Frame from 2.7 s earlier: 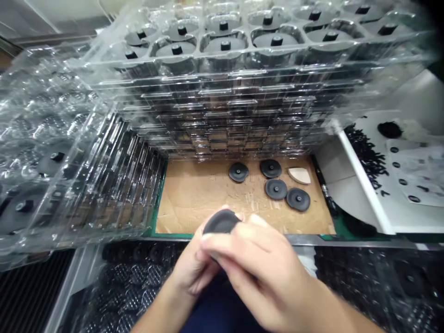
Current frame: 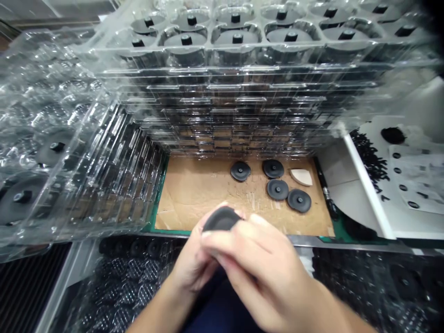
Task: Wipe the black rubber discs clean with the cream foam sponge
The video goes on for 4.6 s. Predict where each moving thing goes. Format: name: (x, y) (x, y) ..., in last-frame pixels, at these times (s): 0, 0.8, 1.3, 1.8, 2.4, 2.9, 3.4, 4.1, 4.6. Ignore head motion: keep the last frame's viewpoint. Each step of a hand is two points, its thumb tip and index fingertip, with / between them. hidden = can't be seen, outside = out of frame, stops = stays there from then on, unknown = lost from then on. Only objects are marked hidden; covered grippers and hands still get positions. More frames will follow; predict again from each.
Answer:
black rubber disc: (222, 229) (222, 238) (233, 253) (228, 242) (223, 232) (220, 234) (219, 249) (222, 236) (214, 230)
cream foam sponge: (207, 239) (253, 226) (226, 223) (217, 206) (212, 229) (236, 253) (242, 205) (236, 210) (205, 218)
left hand: (222, 247)/(232, 209) (210, 248)/(230, 212) (230, 266)/(248, 231) unknown
right hand: (232, 246)/(210, 237) (260, 225)/(252, 216) (240, 235)/(217, 237) (237, 215)/(217, 216) (240, 231)/(223, 215) (244, 252)/(226, 244) (248, 206)/(235, 199) (243, 213)/(226, 213) (216, 230)/(195, 236)

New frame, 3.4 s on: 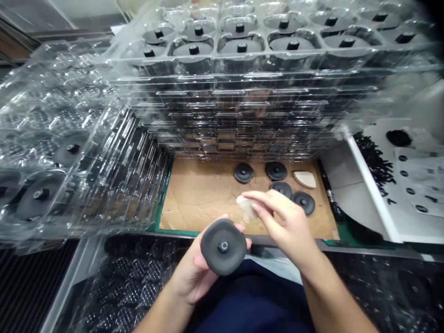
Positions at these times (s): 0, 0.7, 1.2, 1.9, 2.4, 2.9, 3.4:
black rubber disc: (223, 247) (227, 235) (221, 230) (213, 223) (214, 223) (214, 228) (231, 233)
cream foam sponge: (246, 205) (242, 209) (217, 219) (237, 207) (214, 239) (236, 205) (231, 206)
left hand: (211, 259)/(229, 219) (217, 249)/(232, 219) unknown
right hand: (252, 207)/(239, 200) (247, 214)/(230, 214) (221, 229)/(201, 234) (239, 204)/(230, 201) (222, 234)/(204, 228) (235, 205)/(230, 197) (259, 227)/(255, 209)

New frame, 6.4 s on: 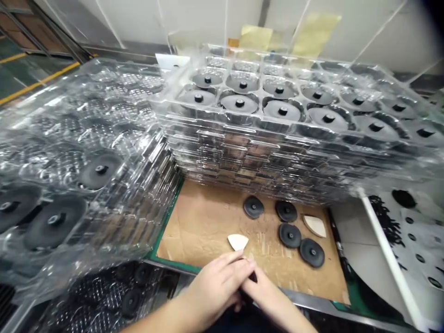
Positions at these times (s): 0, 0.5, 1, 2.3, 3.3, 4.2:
black rubber disc: (248, 280) (216, 238) (220, 240) (244, 256) (225, 239) (240, 255)
cream foam sponge: (238, 242) (238, 242) (236, 259) (255, 269) (253, 253) (236, 262)
left hand: (242, 299)/(258, 269) (210, 237)/(217, 227) (211, 243)/(216, 224) (245, 266)/(240, 230) (221, 240)/(214, 217) (250, 271)/(243, 241)
right hand: (228, 268)/(220, 270) (248, 254)/(242, 238) (241, 253)/(233, 251) (269, 274)/(255, 257) (254, 258)/(252, 242) (255, 270)/(238, 252)

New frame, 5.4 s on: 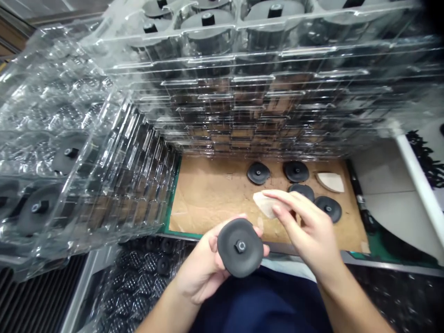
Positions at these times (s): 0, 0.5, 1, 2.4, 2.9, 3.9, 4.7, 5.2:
black rubber disc: (240, 247) (231, 251) (223, 254) (207, 257) (213, 246) (224, 239) (227, 242) (220, 244)
cream foam sponge: (266, 203) (224, 230) hidden (247, 218) (246, 224) (246, 224) (216, 221) (210, 219)
right hand: (265, 216)/(249, 210) (234, 252)/(210, 255) (220, 236)/(200, 244) (253, 216)/(247, 208) (252, 246)/(246, 238) (261, 238)/(260, 245) (235, 226)/(222, 220) (227, 230)/(206, 221)

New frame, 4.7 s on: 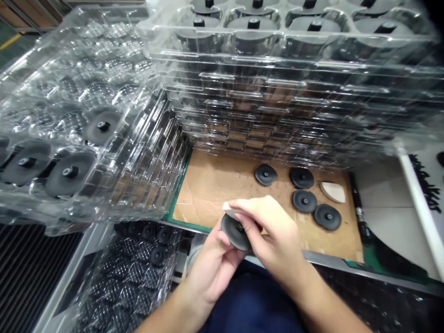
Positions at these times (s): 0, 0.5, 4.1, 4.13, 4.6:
black rubber disc: (239, 230) (237, 229) (228, 243) (230, 230) (230, 227)
cream foam sponge: (231, 209) (230, 204) (203, 222) (215, 207) (256, 201)
left hand: (224, 226)/(234, 206) (237, 237)/(233, 205) (219, 240)/(231, 214) stops
right hand: (252, 214)/(239, 208) (247, 215)/(229, 204) (240, 213)/(218, 214) (241, 211)/(220, 212) (255, 211)/(244, 205)

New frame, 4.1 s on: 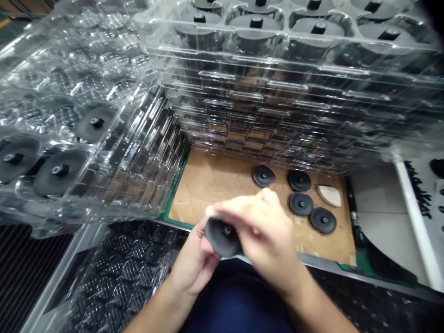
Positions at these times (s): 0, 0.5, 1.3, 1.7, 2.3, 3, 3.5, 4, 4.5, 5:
black rubber disc: (225, 234) (226, 232) (229, 242) (231, 245) (232, 249) (221, 228) (232, 237) (234, 258) (221, 239) (240, 255)
cream foam sponge: (212, 211) (252, 204) (257, 208) (201, 270) (207, 238) (223, 247) (249, 244) (244, 223) (241, 212) (239, 219)
left hand: (214, 245)/(228, 217) (212, 246)/(224, 211) (223, 256)/(230, 214) unknown
right hand: (238, 216)/(216, 217) (251, 215)/(241, 209) (259, 211)/(251, 206) (228, 257)/(208, 262) (239, 230)/(217, 235) (222, 241)/(205, 239) (256, 241)/(242, 237) (239, 242)/(214, 251) (252, 212)/(242, 209) (264, 242)/(259, 230)

